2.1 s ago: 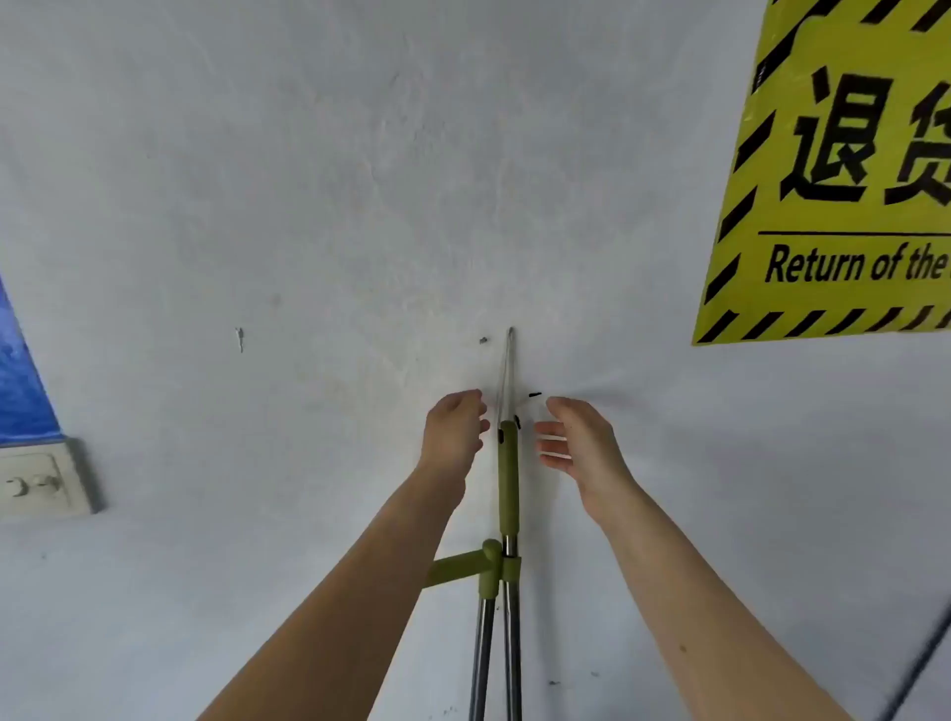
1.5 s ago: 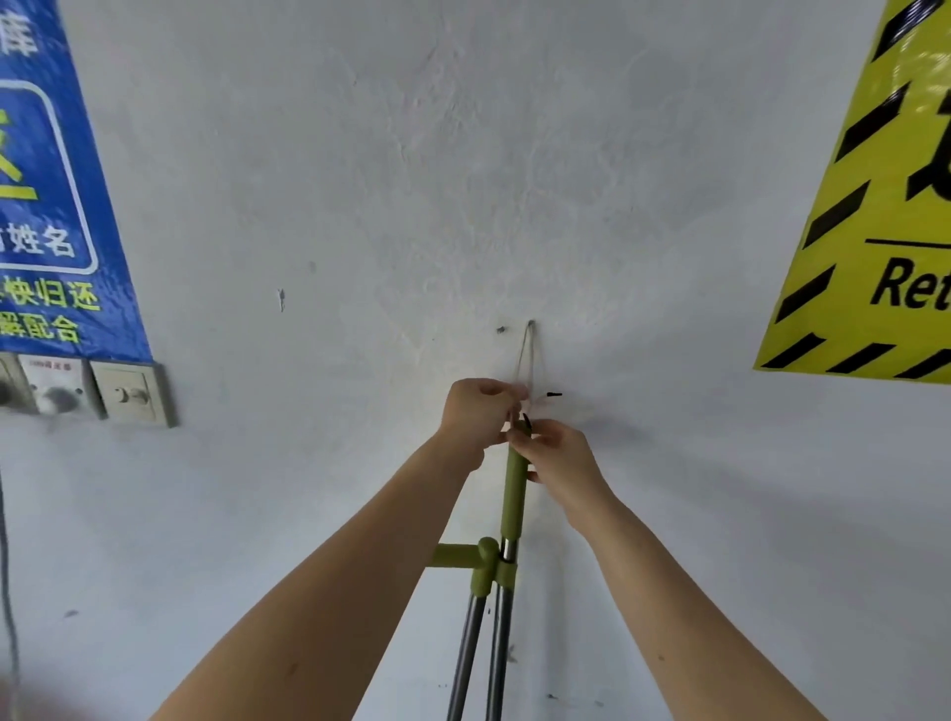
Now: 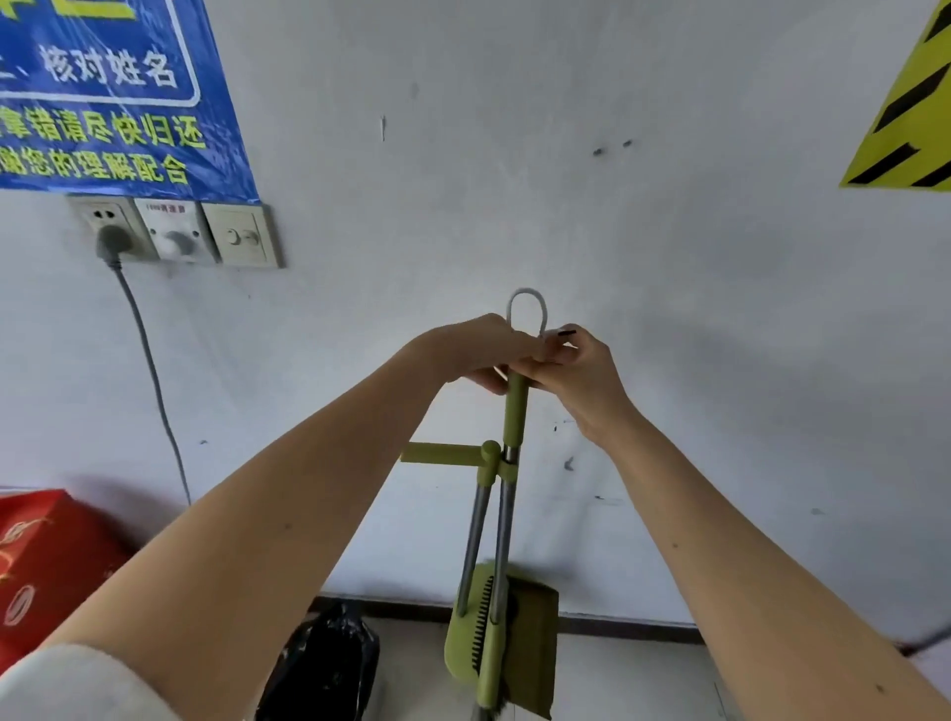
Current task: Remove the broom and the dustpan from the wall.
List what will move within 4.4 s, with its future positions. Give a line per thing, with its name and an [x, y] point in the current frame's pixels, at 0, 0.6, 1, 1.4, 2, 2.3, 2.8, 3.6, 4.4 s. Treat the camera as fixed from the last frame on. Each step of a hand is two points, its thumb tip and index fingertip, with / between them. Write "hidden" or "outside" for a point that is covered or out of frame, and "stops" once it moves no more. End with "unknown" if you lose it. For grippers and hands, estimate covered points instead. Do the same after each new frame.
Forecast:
green broom with hanging loop: [505, 528] [482, 703] outside outside outside outside outside outside outside
green long-handled dustpan: [475, 587] outside outside outside outside outside outside outside outside
left hand: [549, 357]/[529, 374] [513, 521]/[495, 538] [501, 618]/[476, 649] outside outside outside outside outside outside
right hand: [510, 365]/[533, 351] [475, 526]/[502, 525] [469, 639]/[481, 646] outside outside outside outside outside outside

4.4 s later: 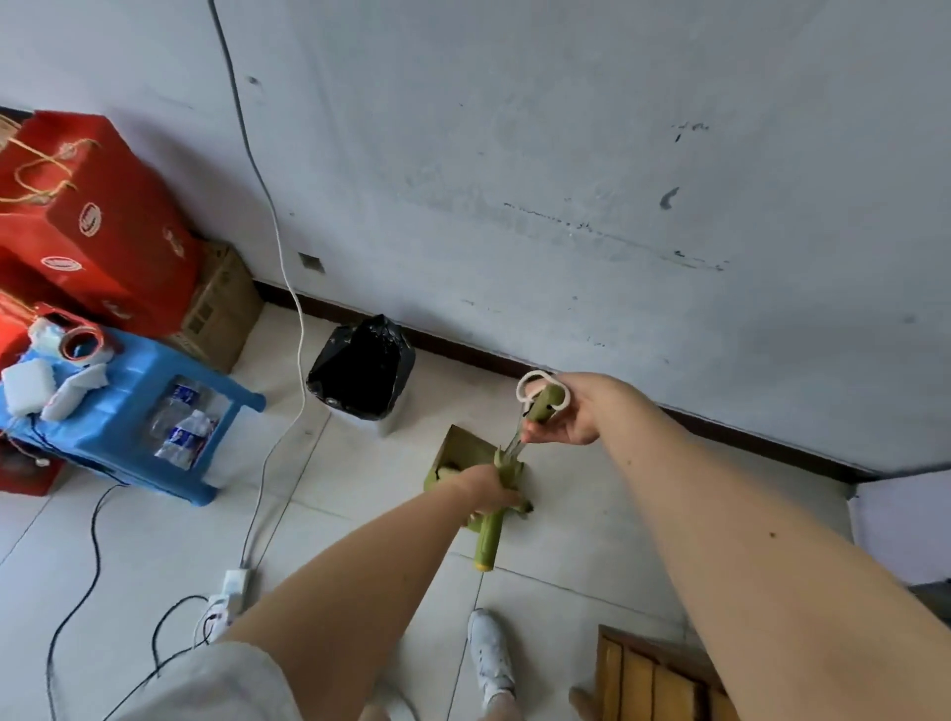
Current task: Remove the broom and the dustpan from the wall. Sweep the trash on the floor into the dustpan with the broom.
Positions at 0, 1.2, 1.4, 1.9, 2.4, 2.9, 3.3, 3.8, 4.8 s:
green broom with hanging loop: [519, 442] outside outside hidden hidden hidden hidden hidden hidden
green long-handled dustpan: [467, 468] outside outside outside hidden outside hidden hidden hidden
left hand: [521, 497]/[496, 503] outside outside unknown
right hand: [521, 403]/[525, 418] [58, 582]/[74, 601] outside unknown

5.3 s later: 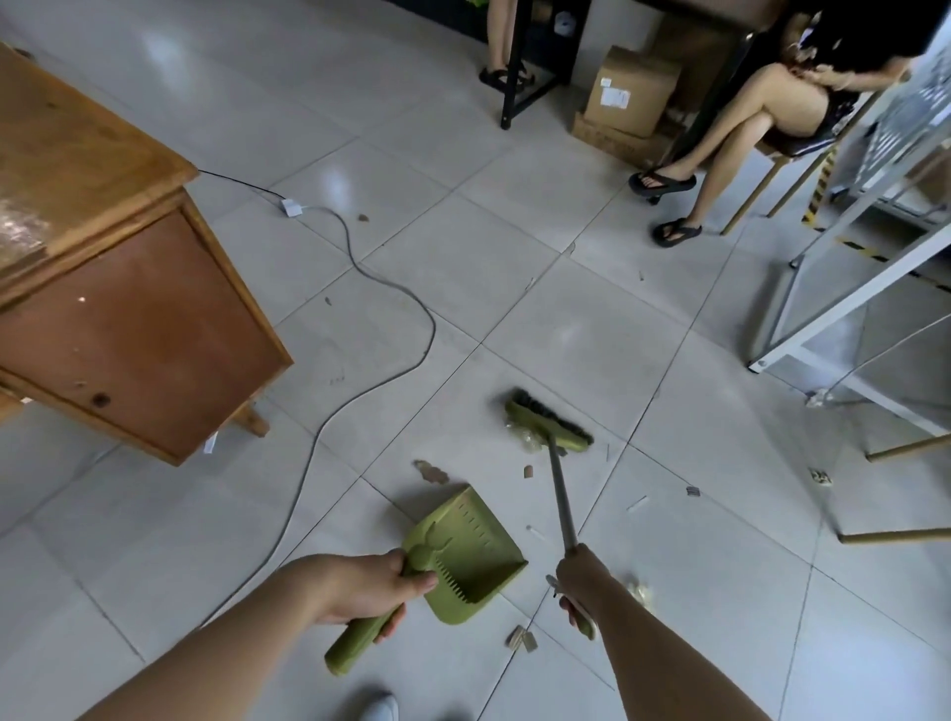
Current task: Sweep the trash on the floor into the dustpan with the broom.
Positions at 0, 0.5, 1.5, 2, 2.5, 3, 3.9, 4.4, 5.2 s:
green broom with hanging loop: [560, 491] [544, 546] [500, 549] [516, 550] [534, 551] [525, 627] [627, 468] [596, 530] [615, 638]
green long-handled dustpan: [467, 553] [439, 611] [387, 648] [430, 645] [424, 628] [414, 617] [386, 605] [395, 577] [370, 621]
cluster of cardboard and plastic scraps: [529, 436] [494, 521] [459, 527] [476, 557] [496, 592] [501, 563] [515, 557] stops
left hand: [436, 573]/[423, 583] [413, 589]/[392, 612] [394, 597]/[361, 641] [405, 608]/[377, 588] [392, 578]/[384, 567] [366, 576]/[362, 559] [278, 571]/[266, 570] [314, 538]/[295, 555] [305, 572]/[283, 584]
right hand: [572, 565]/[564, 560] [566, 630]/[560, 632] [563, 622]/[559, 618] unknown

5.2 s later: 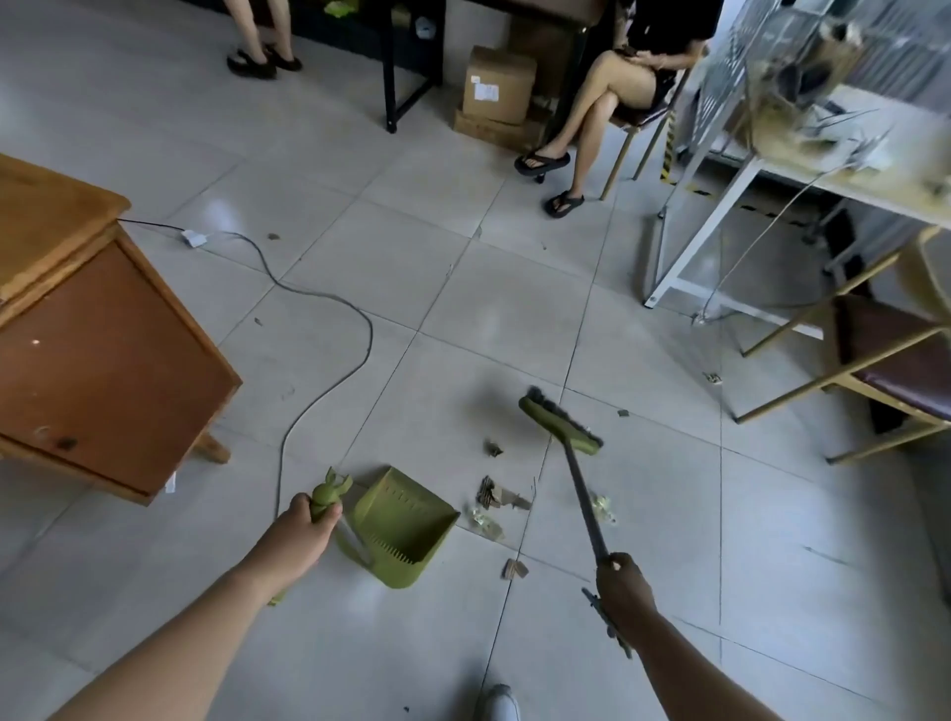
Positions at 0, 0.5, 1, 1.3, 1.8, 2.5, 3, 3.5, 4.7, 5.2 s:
green broom with hanging loop: [581, 494] [612, 470] [638, 450] [592, 486] [525, 552] [642, 569] [603, 646] [559, 702] [507, 599] [536, 660]
green long-handled dustpan: [398, 526] [441, 499] [457, 490] [449, 503] [417, 523] [399, 586] [396, 683] [410, 718] [420, 662] [424, 684]
cluster of cardboard and plastic scraps: [493, 507] [493, 507] [493, 507] [493, 507] [493, 507] [493, 507] [493, 507] [493, 507] [485, 534] [488, 561]
small dark crumpled scrap: [493, 447] [493, 447] [493, 447] [493, 447] [475, 465] [459, 566] stops
left hand: [337, 502]/[319, 519] [342, 489]/[329, 490] [351, 486]/[344, 484] [362, 488]/[362, 479] [364, 485]/[340, 496] [371, 541]/[354, 542] [379, 685]/[364, 675] outside [416, 680]/[394, 680] unknown

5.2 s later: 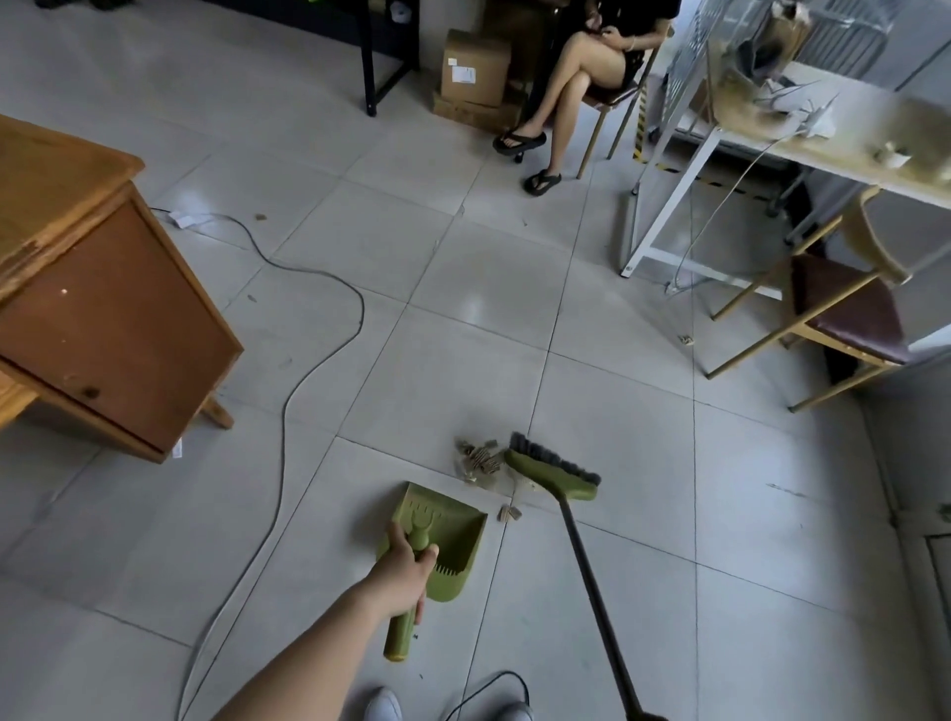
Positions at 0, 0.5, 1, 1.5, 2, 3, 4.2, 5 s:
green broom with hanging loop: [533, 541] [566, 592] [607, 654] [583, 687] [577, 619] [570, 534] [486, 570] [507, 511]
green long-handled dustpan: [443, 543] [447, 560] [452, 577] [451, 571] [455, 559] [446, 560] [444, 557] [441, 553]
folded brown cardboard scrap: [510, 513] [510, 513] [510, 513] [521, 543] [512, 510] [499, 485] hidden hidden
cluster of cardboard and plastic scraps: [480, 461] [480, 461] [480, 461] [480, 461] [480, 461] [480, 461] [435, 511] [442, 541]

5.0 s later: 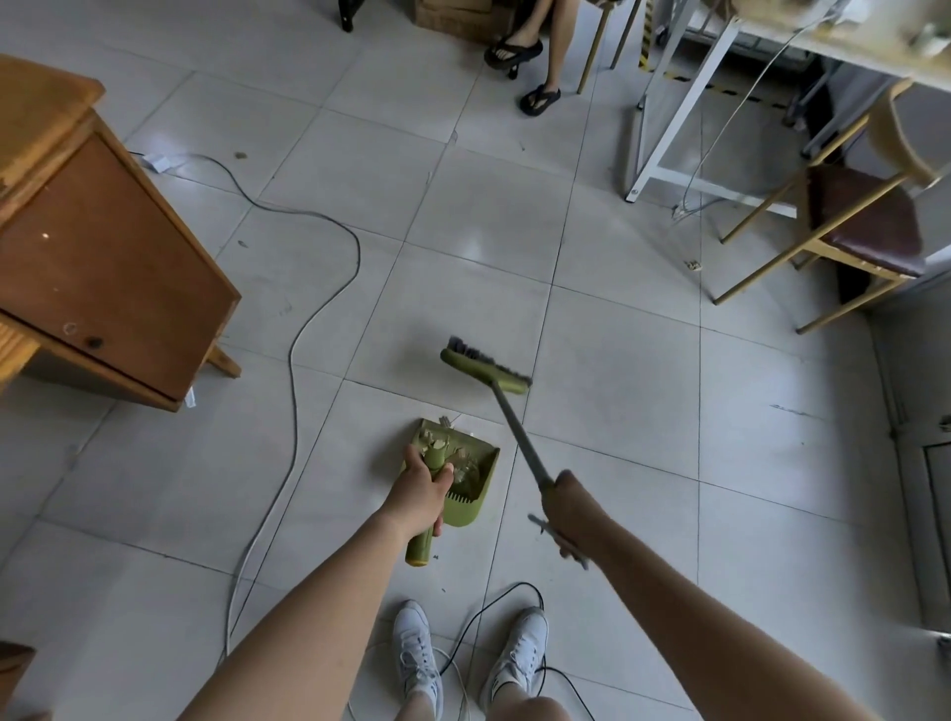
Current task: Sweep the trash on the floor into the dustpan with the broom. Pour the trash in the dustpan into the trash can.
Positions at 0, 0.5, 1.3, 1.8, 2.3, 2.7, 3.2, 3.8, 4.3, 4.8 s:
green broom with hanging loop: [519, 431] [504, 455] [517, 553] [516, 431] [475, 530] [469, 569] [460, 451] [378, 369] [367, 414] outside
green long-handled dustpan: [456, 471] [443, 483] [429, 497] [435, 495] [427, 494] [425, 490] [413, 493] [355, 427] [394, 486] outside
cluster of cardboard and plastic scraps: [456, 461] [445, 471] [440, 479] [437, 484] [428, 487] [421, 489] [412, 492] [347, 412] [379, 474] hidden
left hand: [449, 462]/[432, 467] [444, 482]/[426, 481] [449, 499]/[428, 494] [441, 498]/[420, 492] [455, 498]/[426, 482] [451, 502]/[431, 494] [398, 447]/[375, 450] [291, 319]/[262, 344] [178, 391]/[195, 421] outside
right hand: [552, 488]/[552, 495] [531, 511]/[527, 509] [572, 608]/[581, 624] [544, 471]/[545, 475] [495, 583]/[498, 561] [497, 622]/[500, 625] [507, 500]/[504, 525] [406, 366]/[402, 359] [356, 396]/[371, 391] outside

